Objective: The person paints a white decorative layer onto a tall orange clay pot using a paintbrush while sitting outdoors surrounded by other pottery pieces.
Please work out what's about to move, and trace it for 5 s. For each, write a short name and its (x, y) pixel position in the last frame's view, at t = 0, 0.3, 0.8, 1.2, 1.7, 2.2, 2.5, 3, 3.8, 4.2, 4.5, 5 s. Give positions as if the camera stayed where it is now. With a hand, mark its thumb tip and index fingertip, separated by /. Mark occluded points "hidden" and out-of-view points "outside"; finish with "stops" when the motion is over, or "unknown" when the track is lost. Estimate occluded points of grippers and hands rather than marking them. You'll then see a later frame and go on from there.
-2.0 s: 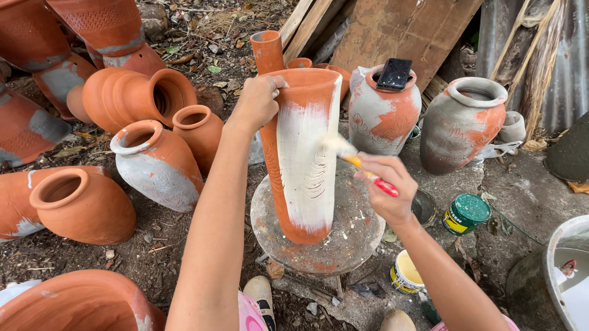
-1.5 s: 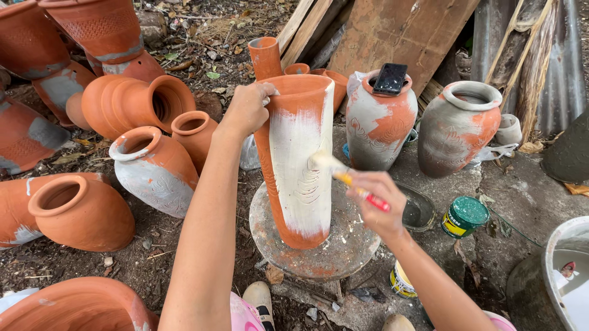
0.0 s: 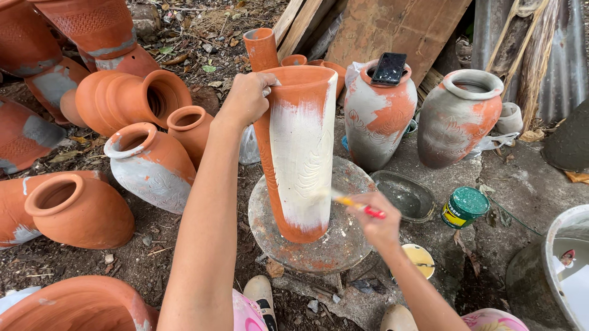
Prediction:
tall clay pot with white paint and leaf carving: (297, 154) (298, 153) (298, 154) (299, 153) (299, 156) (298, 157) (303, 159) (300, 159) (312, 152) (310, 157) (312, 154) (314, 151)
paintbrush with yellow and red handle: (344, 200) (332, 205) (332, 238) (324, 198) (371, 119) (334, 175) (353, 118) (384, 106) (301, 157) (359, 136) (339, 266) (329, 220)
left hand: (258, 96)/(277, 81) (258, 96)/(278, 83) (258, 95)/(277, 82) (261, 97)/(281, 82) (260, 96)/(275, 86) (262, 100)/(276, 92) (269, 101)/(286, 90) (265, 99)/(278, 92) (271, 104)/(279, 98) (276, 102)/(282, 95) (283, 96)/(290, 90) (285, 94)/(294, 88)
right hand: (349, 214)/(347, 209) (343, 207)/(340, 206) (335, 235)/(333, 235) (334, 215)/(332, 215) (366, 150)/(372, 144) (343, 187)/(344, 181) (356, 129)/(364, 126) (385, 110)/(393, 109) (313, 170)/(308, 164) (367, 156)/(372, 152) (340, 270)/(334, 267) (337, 238)/(330, 236)

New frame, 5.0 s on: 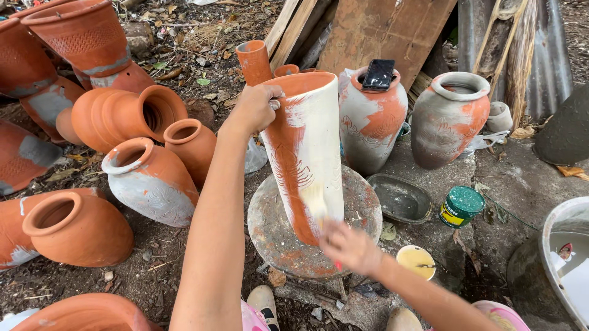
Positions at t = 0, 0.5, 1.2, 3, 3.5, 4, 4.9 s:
tall clay pot with white paint and leaf carving: (305, 157) (304, 158) (299, 155) hidden hidden hidden (288, 159)
paintbrush with yellow and red handle: (323, 223) (334, 159) (332, 199) (423, 252) (441, 268) (463, 275) (320, 227)
left hand: (274, 104)/(282, 97) (264, 107)/(274, 104) (249, 111)/(267, 96) unknown
right hand: (332, 240)/(325, 239) (346, 185)/(340, 180) (343, 215)/(335, 211) (421, 256)/(423, 253) (459, 266)/(457, 270) (490, 269)/(487, 274) (334, 237)/(325, 235)

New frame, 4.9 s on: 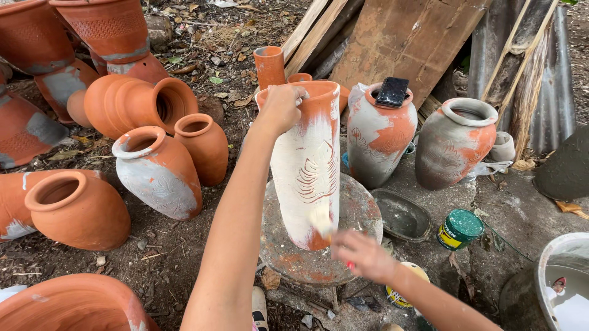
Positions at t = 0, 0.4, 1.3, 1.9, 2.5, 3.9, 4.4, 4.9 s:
tall clay pot with white paint and leaf carving: (306, 165) (313, 167) (320, 167) (325, 167) (319, 163) (309, 164) stops
paintbrush with yellow and red handle: (332, 237) (341, 168) (349, 175) (346, 192) (341, 192) (352, 205) (355, 209) (361, 168)
left hand: (290, 110)/(305, 99) (305, 106)/(317, 100) (319, 109)/(329, 103) (328, 107)/(336, 104) (320, 103)/(327, 97) (291, 107)/(306, 98) (288, 106)/(306, 95) (286, 110)/(305, 98)
right hand: (345, 249)/(337, 246) (350, 187)/(345, 182) (348, 197)/(354, 189) (348, 209)/(347, 205) (338, 211)/(341, 204) (357, 218)/(359, 217) (355, 222)/(358, 218) (361, 183)/(367, 176)

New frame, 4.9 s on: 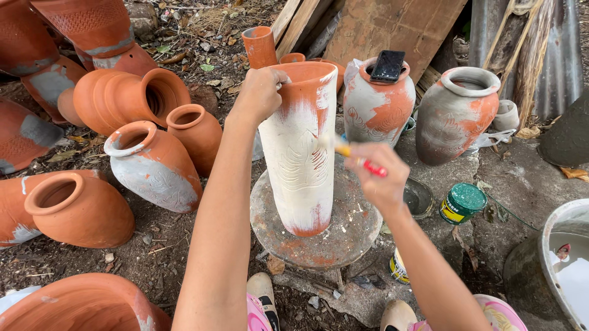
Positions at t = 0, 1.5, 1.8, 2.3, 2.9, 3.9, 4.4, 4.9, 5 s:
paintbrush with yellow and red handle: (346, 151) (359, 168) (357, 170) (336, 217) (340, 188) (388, 102) (388, 106) (331, 236) (331, 174)
left hand: (268, 95)/(286, 81) (272, 97)/(292, 84) (270, 96)/(289, 83) (268, 95)/(286, 83) (278, 93)/(298, 81) (267, 95)/(273, 94) (274, 90)/(293, 85) (276, 87)/(294, 78) (277, 87)/(294, 80)
right hand: (348, 166)/(353, 158) (354, 185)/(358, 176) (353, 190)/(356, 182) (347, 219)/(347, 215) (352, 200)/(342, 201) (397, 101)/(404, 99) (384, 116)/(394, 114) (331, 240)/(328, 241) (337, 189)/(339, 190)

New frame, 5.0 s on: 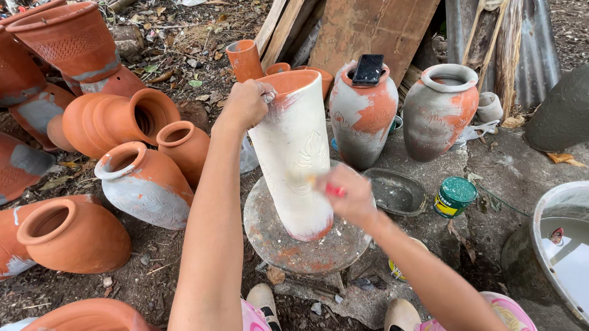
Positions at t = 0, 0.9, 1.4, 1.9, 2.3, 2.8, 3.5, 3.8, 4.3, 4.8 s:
tall clay pot with white paint and leaf carving: (292, 155) (298, 153) (332, 153) (301, 153) (294, 148) (289, 151) (283, 153) (280, 155) stops
paintbrush with yellow and red handle: (315, 181) (425, 239) (406, 251) (430, 262) (454, 288) (353, 144) (348, 146) (360, 233) (350, 231) (323, 253)
left hand: (257, 101)/(273, 93) (256, 159)/(268, 154) (319, 170)/(336, 160) (274, 107)/(282, 102) (266, 98)/(277, 89) (282, 95)/(288, 90) (270, 102)/(277, 93) (251, 109)/(263, 94) (240, 107)/(251, 90) (241, 105)/(250, 91)
right hand: (322, 195)/(324, 196) (424, 231)/(426, 229) (398, 255)/(403, 251) (443, 258)/(448, 263) (468, 284)/(469, 291) (376, 154)/(380, 163) (366, 156)/(368, 162) (369, 219)/(375, 225) (365, 222)/(368, 226) (326, 266)/(326, 266)

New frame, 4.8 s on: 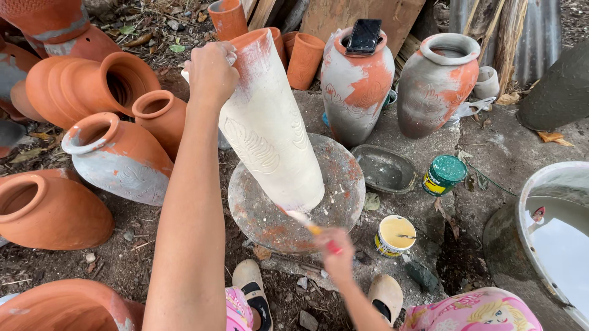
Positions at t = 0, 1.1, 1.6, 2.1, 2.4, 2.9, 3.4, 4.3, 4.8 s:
tall clay pot with white paint and leaf carving: (267, 124) (305, 125) (278, 118) (253, 123) (251, 121) (274, 123) (286, 120) (297, 132) (294, 135)
paintbrush with yellow and red handle: (313, 228) (367, 188) (343, 165) (299, 235) (345, 193) (383, 180) (339, 215) (392, 231) (396, 236)
left hand: (224, 67)/(234, 50) (295, 139)/(318, 114) (251, 59)/(265, 42) (193, 72)/(203, 49) (187, 68)/(197, 48) (244, 76)/(259, 57) (276, 63)/(285, 49) (288, 126)/(303, 106) (211, 161)/(204, 156)
right hand: (316, 241)/(316, 241) (384, 196)/(385, 198) (358, 178)/(362, 174) (301, 244)/(299, 244) (343, 204)/(347, 200) (401, 176)/(405, 175) (351, 205)/(352, 204) (393, 260)/(386, 242) (400, 153)/(412, 144)

